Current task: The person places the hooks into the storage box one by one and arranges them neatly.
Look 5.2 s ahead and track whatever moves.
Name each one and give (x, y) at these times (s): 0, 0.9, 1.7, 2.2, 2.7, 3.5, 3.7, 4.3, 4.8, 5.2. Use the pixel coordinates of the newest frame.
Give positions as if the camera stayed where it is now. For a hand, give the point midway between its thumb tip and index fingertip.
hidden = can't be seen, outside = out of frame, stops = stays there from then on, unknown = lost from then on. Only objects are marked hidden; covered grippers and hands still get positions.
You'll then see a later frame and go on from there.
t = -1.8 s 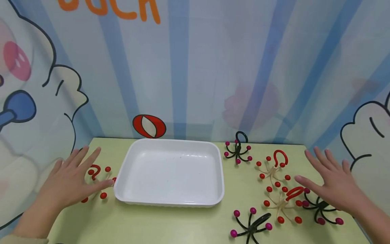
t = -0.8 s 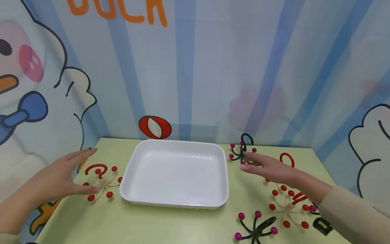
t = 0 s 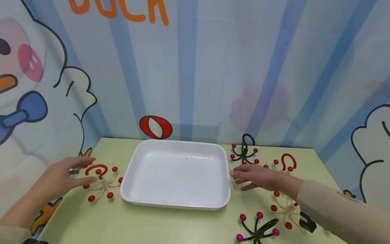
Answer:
beige multi-prong hook with red balls: (104, 182) (103, 182) (101, 177) (106, 158) (138, 152) (156, 158) stops
left hand: (105, 166) (105, 167) (101, 156) (108, 137) (139, 132) (158, 141) (159, 142) (159, 143) (157, 141) (146, 140)
right hand: (228, 168) (222, 178) stops

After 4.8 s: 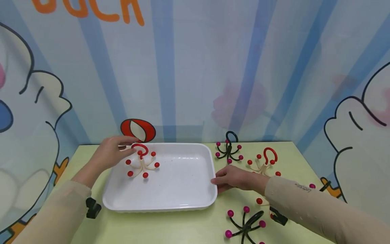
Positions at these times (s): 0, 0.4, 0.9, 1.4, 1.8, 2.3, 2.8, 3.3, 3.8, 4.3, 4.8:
left hand: (141, 145) (128, 144) (116, 151) (114, 162) (113, 171) (117, 176) (117, 180) stops
right hand: (210, 177) (210, 176) (218, 168) (229, 157) (234, 149) (234, 142) (232, 138) (228, 134) stops

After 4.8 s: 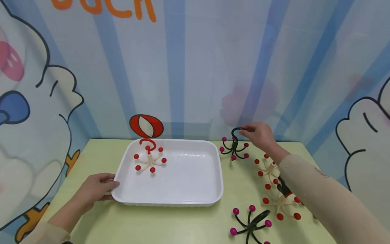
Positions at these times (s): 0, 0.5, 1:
black multi-prong hook with magenta balls: (235, 145) (229, 140) (211, 143)
right hand: (236, 131) (230, 124) (212, 125)

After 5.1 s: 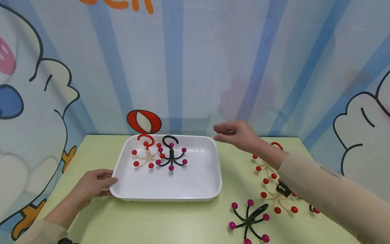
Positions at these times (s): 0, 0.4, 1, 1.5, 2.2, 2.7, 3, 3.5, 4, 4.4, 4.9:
black multi-prong hook with magenta balls: (250, 219) (250, 219) (250, 219) (250, 219) (250, 219) (250, 219) (250, 218) (251, 214) (250, 200) (245, 184) (228, 168)
right hand: (213, 132) (223, 145) (236, 160) (242, 175) (252, 191) (254, 198) (254, 201) (252, 196) (254, 183) (251, 167) (231, 152)

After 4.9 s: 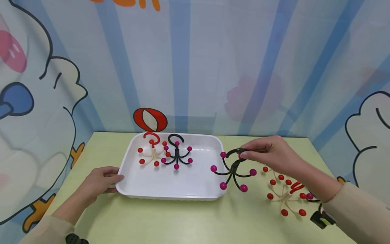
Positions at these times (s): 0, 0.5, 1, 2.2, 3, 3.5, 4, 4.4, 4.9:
black multi-prong hook with magenta balls: (234, 168) (220, 158) (209, 152) (203, 153) stops
right hand: (237, 152) (222, 142) (211, 135) (201, 139) (201, 140) (204, 138) (219, 136) (239, 133) (260, 134)

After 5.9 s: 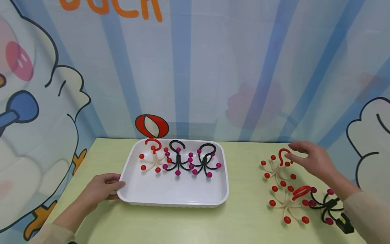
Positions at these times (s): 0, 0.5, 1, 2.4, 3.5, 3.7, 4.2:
beige multi-prong hook with red balls: (278, 169) (278, 169) (278, 169) (249, 160) (204, 169) (198, 169) (177, 170)
right hand: (278, 149) (278, 152) (278, 152) (253, 140) (206, 144) (198, 145) (178, 146)

